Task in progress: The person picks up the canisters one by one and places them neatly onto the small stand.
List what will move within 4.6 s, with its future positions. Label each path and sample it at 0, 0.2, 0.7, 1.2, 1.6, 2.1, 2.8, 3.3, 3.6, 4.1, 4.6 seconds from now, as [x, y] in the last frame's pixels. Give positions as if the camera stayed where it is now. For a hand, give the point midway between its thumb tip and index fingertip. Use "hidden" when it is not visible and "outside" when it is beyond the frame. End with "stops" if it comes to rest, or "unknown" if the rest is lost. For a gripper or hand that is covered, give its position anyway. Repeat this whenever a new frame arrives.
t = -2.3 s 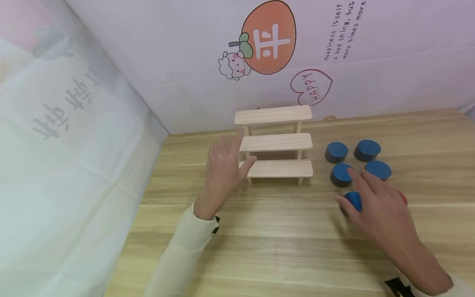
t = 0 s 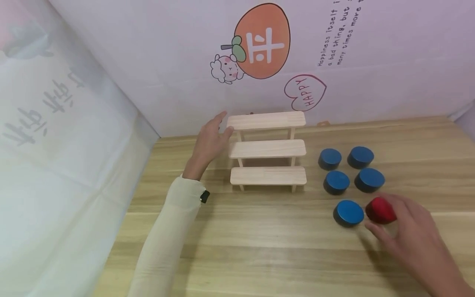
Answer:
red round canister: [381, 210] [381, 210] [381, 210] [381, 210] [381, 210] [381, 210] [375, 210] [367, 201] [352, 193] [330, 174] [300, 147]
right hand: [377, 212] [379, 212] [386, 210] [397, 209] [392, 208] [383, 209] [382, 209] [379, 198] [369, 189] [353, 170] [323, 144]

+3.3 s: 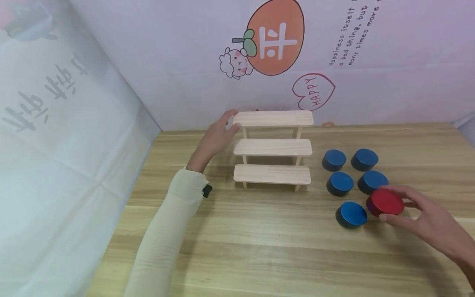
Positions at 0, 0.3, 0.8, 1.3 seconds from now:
red round canister: [385, 204] [377, 195] [361, 176] [330, 146]
right hand: [384, 201] [376, 191] [361, 172] [333, 144]

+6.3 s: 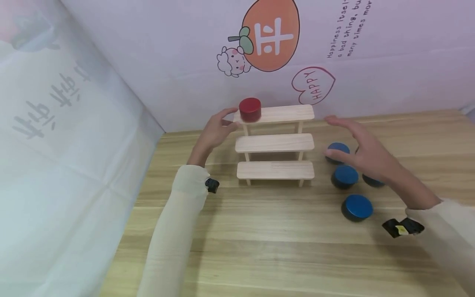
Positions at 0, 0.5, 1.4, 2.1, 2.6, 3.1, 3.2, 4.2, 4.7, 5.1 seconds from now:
right hand: [331, 135] [350, 147] [387, 159] [400, 177] [395, 190] [389, 194] [386, 197] [365, 204] [357, 208] [356, 208]

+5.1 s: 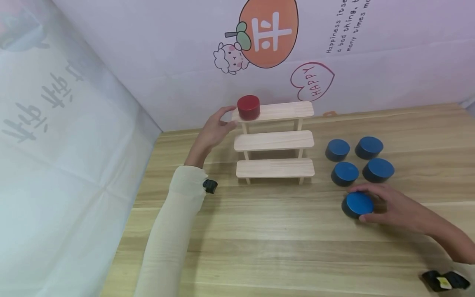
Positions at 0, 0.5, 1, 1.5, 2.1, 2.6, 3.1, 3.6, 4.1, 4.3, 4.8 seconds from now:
blue round canister: [358, 205] [356, 205] [360, 198] [354, 188] [343, 162] [327, 143] [316, 129] [310, 119] [301, 108] [297, 106] [292, 104]
right hand: [357, 205] [355, 205] [359, 197] [353, 188] [343, 160] [327, 141] [313, 126] [307, 115] [299, 102] [296, 99] [291, 97]

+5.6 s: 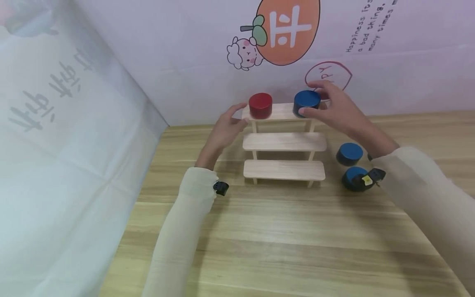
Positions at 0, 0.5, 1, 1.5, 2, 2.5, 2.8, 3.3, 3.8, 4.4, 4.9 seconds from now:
left hand: [252, 111] [254, 110] [254, 112] [252, 120] [253, 127] [251, 131] [250, 135] [254, 139] stops
right hand: [308, 95] [327, 97] [345, 111] [360, 128] [379, 142] [399, 157] [404, 162] [409, 171] [416, 173] [415, 173] [405, 175]

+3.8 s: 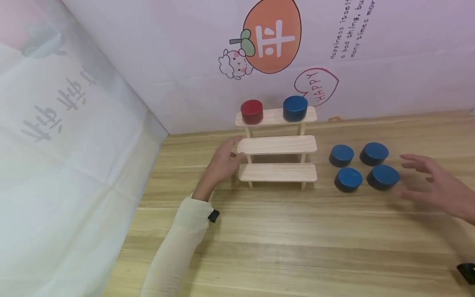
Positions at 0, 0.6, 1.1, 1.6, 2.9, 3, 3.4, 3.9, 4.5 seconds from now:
right hand: [404, 171] [403, 172] [395, 173] [388, 174] [387, 173] [387, 173] [387, 171] [386, 169] [381, 164]

